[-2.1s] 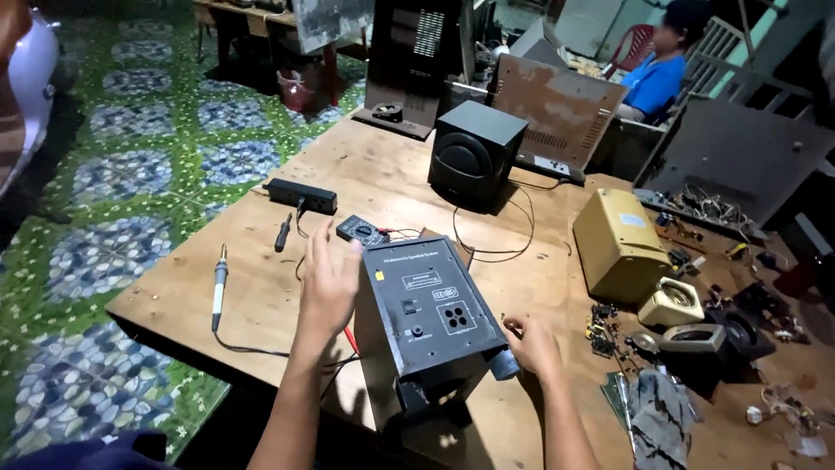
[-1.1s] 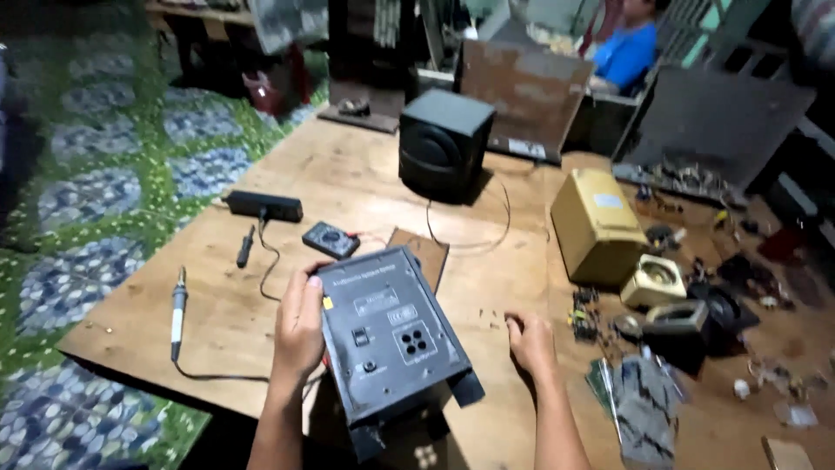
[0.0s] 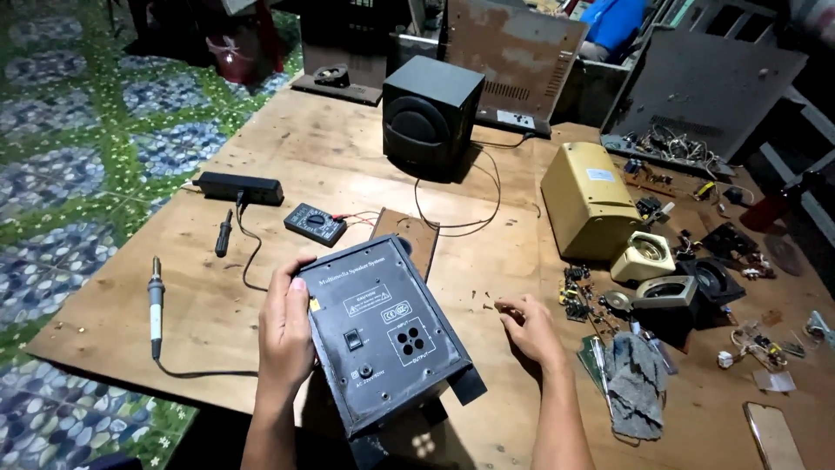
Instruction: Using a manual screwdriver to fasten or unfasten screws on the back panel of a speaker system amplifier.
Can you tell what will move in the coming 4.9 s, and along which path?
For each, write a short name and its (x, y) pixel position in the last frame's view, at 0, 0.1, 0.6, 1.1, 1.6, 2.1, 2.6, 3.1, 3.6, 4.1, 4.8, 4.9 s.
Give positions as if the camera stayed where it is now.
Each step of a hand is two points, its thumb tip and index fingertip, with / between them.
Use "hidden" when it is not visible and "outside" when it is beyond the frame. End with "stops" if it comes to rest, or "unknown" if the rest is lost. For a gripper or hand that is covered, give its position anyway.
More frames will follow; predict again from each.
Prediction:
small dark screw: (489, 307) (488, 310) (511, 274) (392, 247) (326, 259) hidden hidden hidden hidden (323, 267) stops
left hand: (294, 281)/(315, 258) (293, 281)/(315, 259) (291, 284)/(312, 256) (308, 291)/(310, 258) (305, 289)/(310, 260) (302, 291)/(308, 261) (300, 290)/(305, 259) (301, 291)/(306, 260) (303, 291)/(307, 259) (302, 293)/(306, 262) (295, 287)/(304, 262) (295, 288)/(304, 262)
right hand: (502, 316)/(494, 305) (499, 314)/(494, 311) (515, 283)/(513, 270) (408, 250)/(392, 245) (341, 252)/(327, 253) (351, 257)/(338, 254) (343, 260)/(330, 258) (341, 260)/(332, 259) (330, 264)/(336, 257) (456, 244)/(458, 227) (585, 365)/(589, 352) (584, 364)/(589, 354)

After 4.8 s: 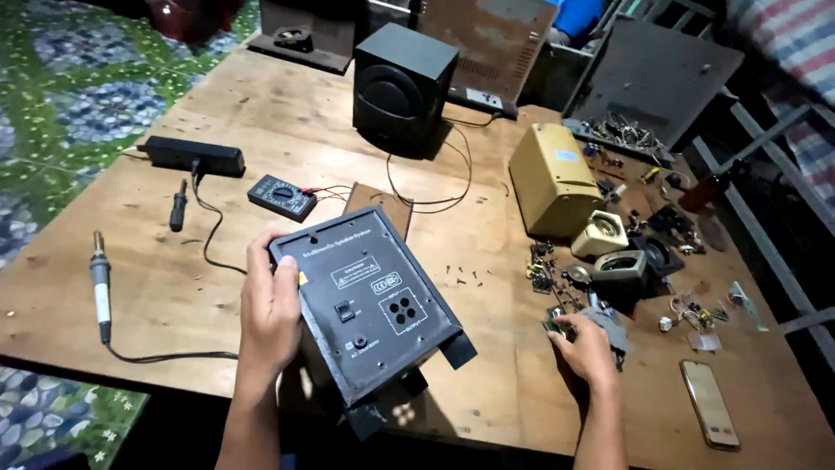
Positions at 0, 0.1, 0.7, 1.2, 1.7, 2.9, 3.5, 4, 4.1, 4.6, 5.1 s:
clear-handled screwdriver: (558, 321) (559, 321) (573, 315) (497, 192) (322, 186) (313, 200) stops
grey cloth rag: (605, 334) (607, 333) (598, 365) stops
right hand: (551, 334)/(554, 322) (550, 333)/(554, 324) (573, 300)/(578, 282) (503, 179)/(523, 132) (323, 167)/(311, 118) (314, 180)/(295, 138) (305, 179)/(285, 147) (307, 191)/(268, 147) (310, 193)/(272, 150) (305, 194)/(256, 146) (294, 171)/(274, 156)

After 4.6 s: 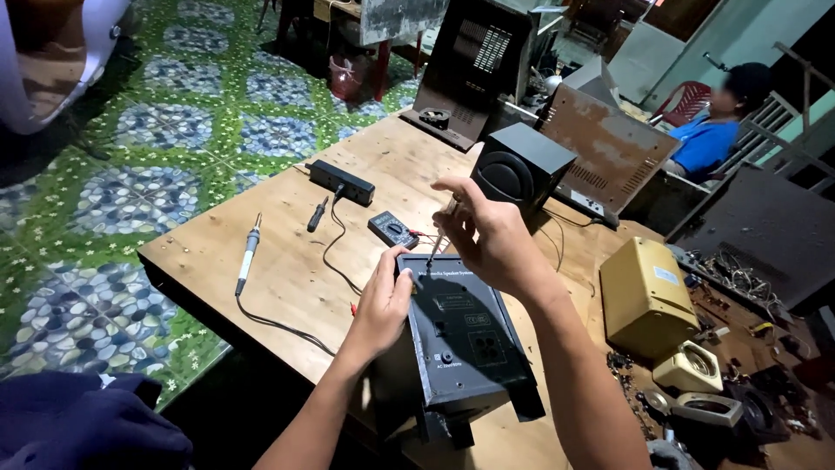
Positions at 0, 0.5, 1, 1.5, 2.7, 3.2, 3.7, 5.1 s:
right hand: (444, 222)/(430, 178) (446, 203)/(436, 189) (439, 208)/(432, 181) (440, 215)/(429, 178) stops

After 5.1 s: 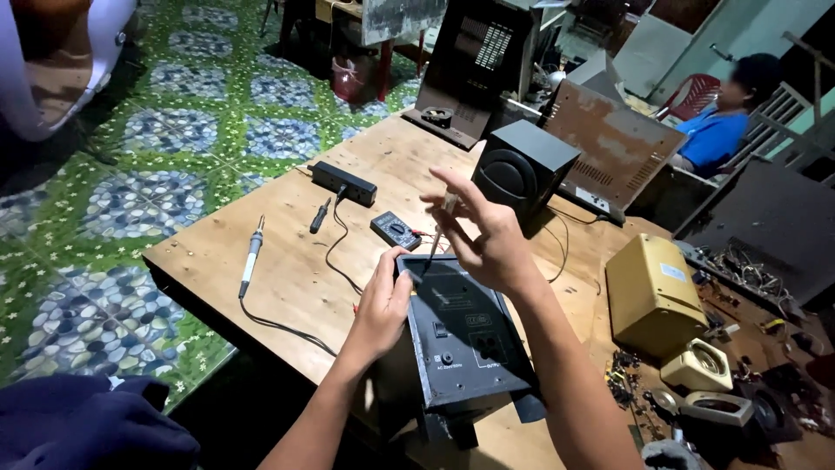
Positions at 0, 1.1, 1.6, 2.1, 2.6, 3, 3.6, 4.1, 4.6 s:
clear-handled screwdriver: (441, 225) (442, 226) (441, 225) (438, 226) (446, 224) (608, 250) hidden hidden hidden
right hand: (432, 217)/(425, 172) (435, 214)/(430, 174) (433, 217)/(430, 172) (427, 218)/(425, 182) (431, 217)/(440, 177) (600, 253)/(612, 229) (528, 351)/(531, 338) (538, 357)/(536, 347) (533, 355)/(530, 352)

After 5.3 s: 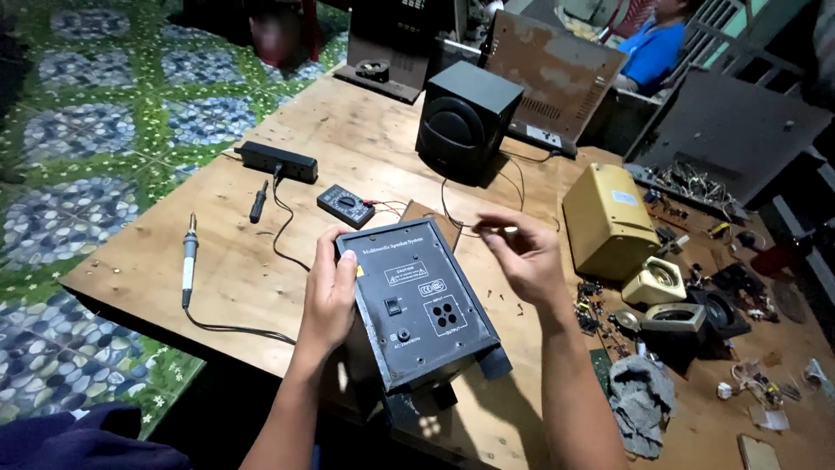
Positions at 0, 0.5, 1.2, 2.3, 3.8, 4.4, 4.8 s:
clear-handled screwdriver: hidden (444, 226) (440, 223) (443, 223) hidden (483, 174) (435, 196)
small dark screw: (472, 228) (412, 224) (409, 224) (409, 224) (404, 226) stops
left hand: (347, 259)/(353, 233) (349, 257)/(355, 234) (347, 257)/(354, 234) (348, 259)/(353, 231) (361, 271)/(351, 231) stops
right hand: (480, 236)/(476, 218) (423, 232)/(407, 220) (415, 232)/(403, 220) (413, 228)/(405, 215) (410, 232)/(409, 227) (486, 157)/(475, 134) (441, 185)/(450, 126)

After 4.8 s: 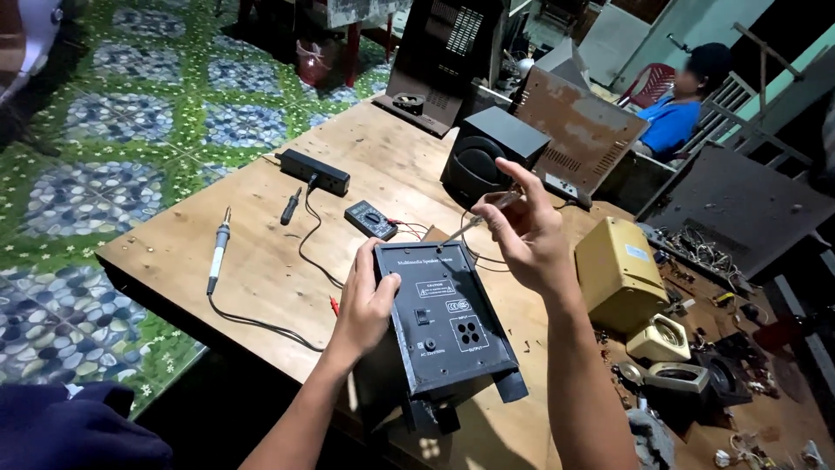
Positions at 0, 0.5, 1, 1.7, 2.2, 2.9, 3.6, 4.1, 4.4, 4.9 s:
clear-handled screwdriver: (478, 219) (475, 218) (471, 217) (465, 218) (457, 216) stops
right hand: (485, 210)/(501, 159) (478, 209)/(487, 164) (474, 210)/(476, 161) (467, 218)/(457, 164) (455, 203)/(449, 161) (451, 208)/(456, 160) (455, 203)/(461, 156) (450, 206)/(459, 163) (451, 201)/(451, 160) (452, 205)/(459, 161)

